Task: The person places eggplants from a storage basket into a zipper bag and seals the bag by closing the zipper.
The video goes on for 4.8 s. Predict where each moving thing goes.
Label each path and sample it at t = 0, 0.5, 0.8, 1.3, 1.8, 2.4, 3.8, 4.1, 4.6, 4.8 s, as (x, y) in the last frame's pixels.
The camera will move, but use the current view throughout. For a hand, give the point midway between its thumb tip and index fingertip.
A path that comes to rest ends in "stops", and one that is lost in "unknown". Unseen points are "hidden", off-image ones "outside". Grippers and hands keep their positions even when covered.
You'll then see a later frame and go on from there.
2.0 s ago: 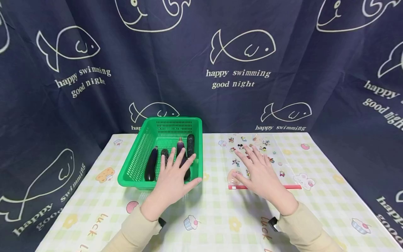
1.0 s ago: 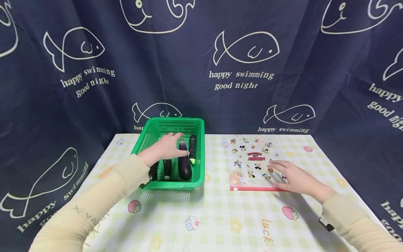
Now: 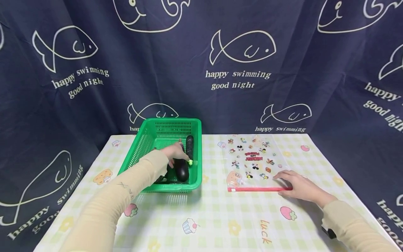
large purple eggplant: (181, 162) (180, 162) (179, 162) (175, 161) (173, 157) (171, 155) (182, 154) (187, 158) (200, 166) (205, 168)
left hand: (188, 152) (187, 158) (186, 158) (182, 155) (181, 152) (179, 151) (190, 149) (197, 153) (209, 160) (214, 162)
right hand: (280, 187) (281, 186) (283, 187) (283, 185) (283, 182) (280, 177) (278, 173) stops

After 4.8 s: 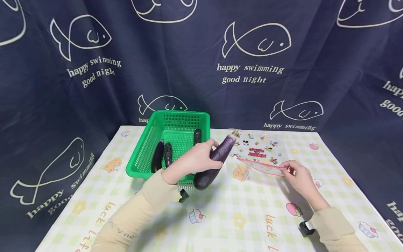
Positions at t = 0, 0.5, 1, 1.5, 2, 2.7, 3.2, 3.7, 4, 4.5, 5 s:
large purple eggplant: (215, 161) (224, 165) (230, 169) (235, 172) (236, 173) (239, 172) (241, 170) (244, 170) (244, 171) (244, 173) (246, 178)
left hand: (224, 157) (232, 161) (242, 168) (246, 171) (247, 172) (247, 173) (249, 171) (250, 172) (250, 174) (250, 177) (244, 187)
right hand: (286, 169) (285, 169) (284, 167) (284, 166) (284, 165) (281, 164) (279, 165) stops

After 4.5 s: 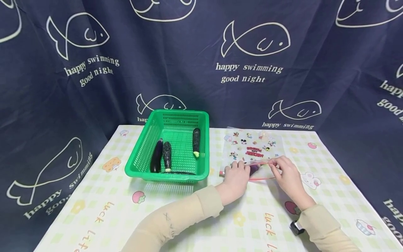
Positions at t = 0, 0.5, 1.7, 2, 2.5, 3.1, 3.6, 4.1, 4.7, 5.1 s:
large purple eggplant: (243, 172) (245, 177) (244, 178) (246, 177) (249, 173) (253, 168) (255, 167) (257, 167) (258, 166) (259, 165)
left hand: (249, 176) (244, 186) (242, 190) (246, 188) (248, 184) (252, 181) (257, 178) (261, 182) (265, 183) (267, 180)

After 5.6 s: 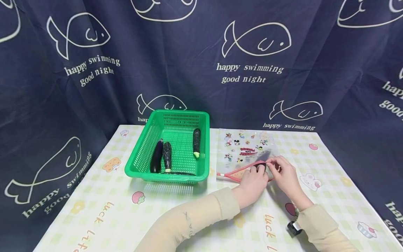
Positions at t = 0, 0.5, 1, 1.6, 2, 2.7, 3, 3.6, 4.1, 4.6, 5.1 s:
left hand: (268, 179) (268, 176) (268, 176) (267, 185) (263, 186) (250, 173) (236, 156) (212, 138) (193, 135) (179, 136) (173, 146)

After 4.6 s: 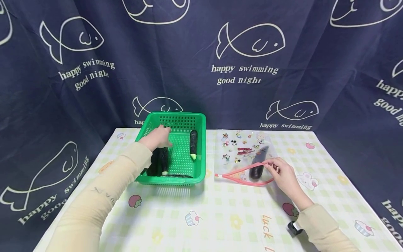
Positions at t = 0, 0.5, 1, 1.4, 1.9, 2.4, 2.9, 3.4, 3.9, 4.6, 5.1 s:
dark eggplant with light green stem: (164, 160) (164, 160) (164, 160) (166, 159) (167, 159) (168, 158) (168, 157) (171, 155) (172, 151) stops
left hand: (175, 138) (170, 148) (170, 151) (173, 149) (174, 148) (174, 146) (175, 147) (179, 147) (180, 140) stops

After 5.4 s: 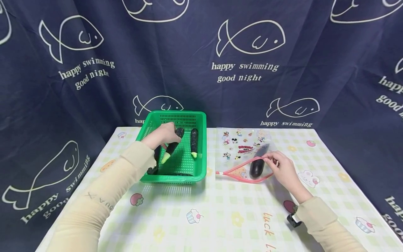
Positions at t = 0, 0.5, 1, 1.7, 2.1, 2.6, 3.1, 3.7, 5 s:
dark eggplant with light green stem: (173, 145) (178, 145) (183, 147) (194, 152) (200, 155) (209, 161) (219, 163) (228, 169) (237, 179)
left hand: (182, 135) (187, 135) (192, 137) (204, 143) (211, 147) (220, 153) (230, 156) (240, 164) (247, 173)

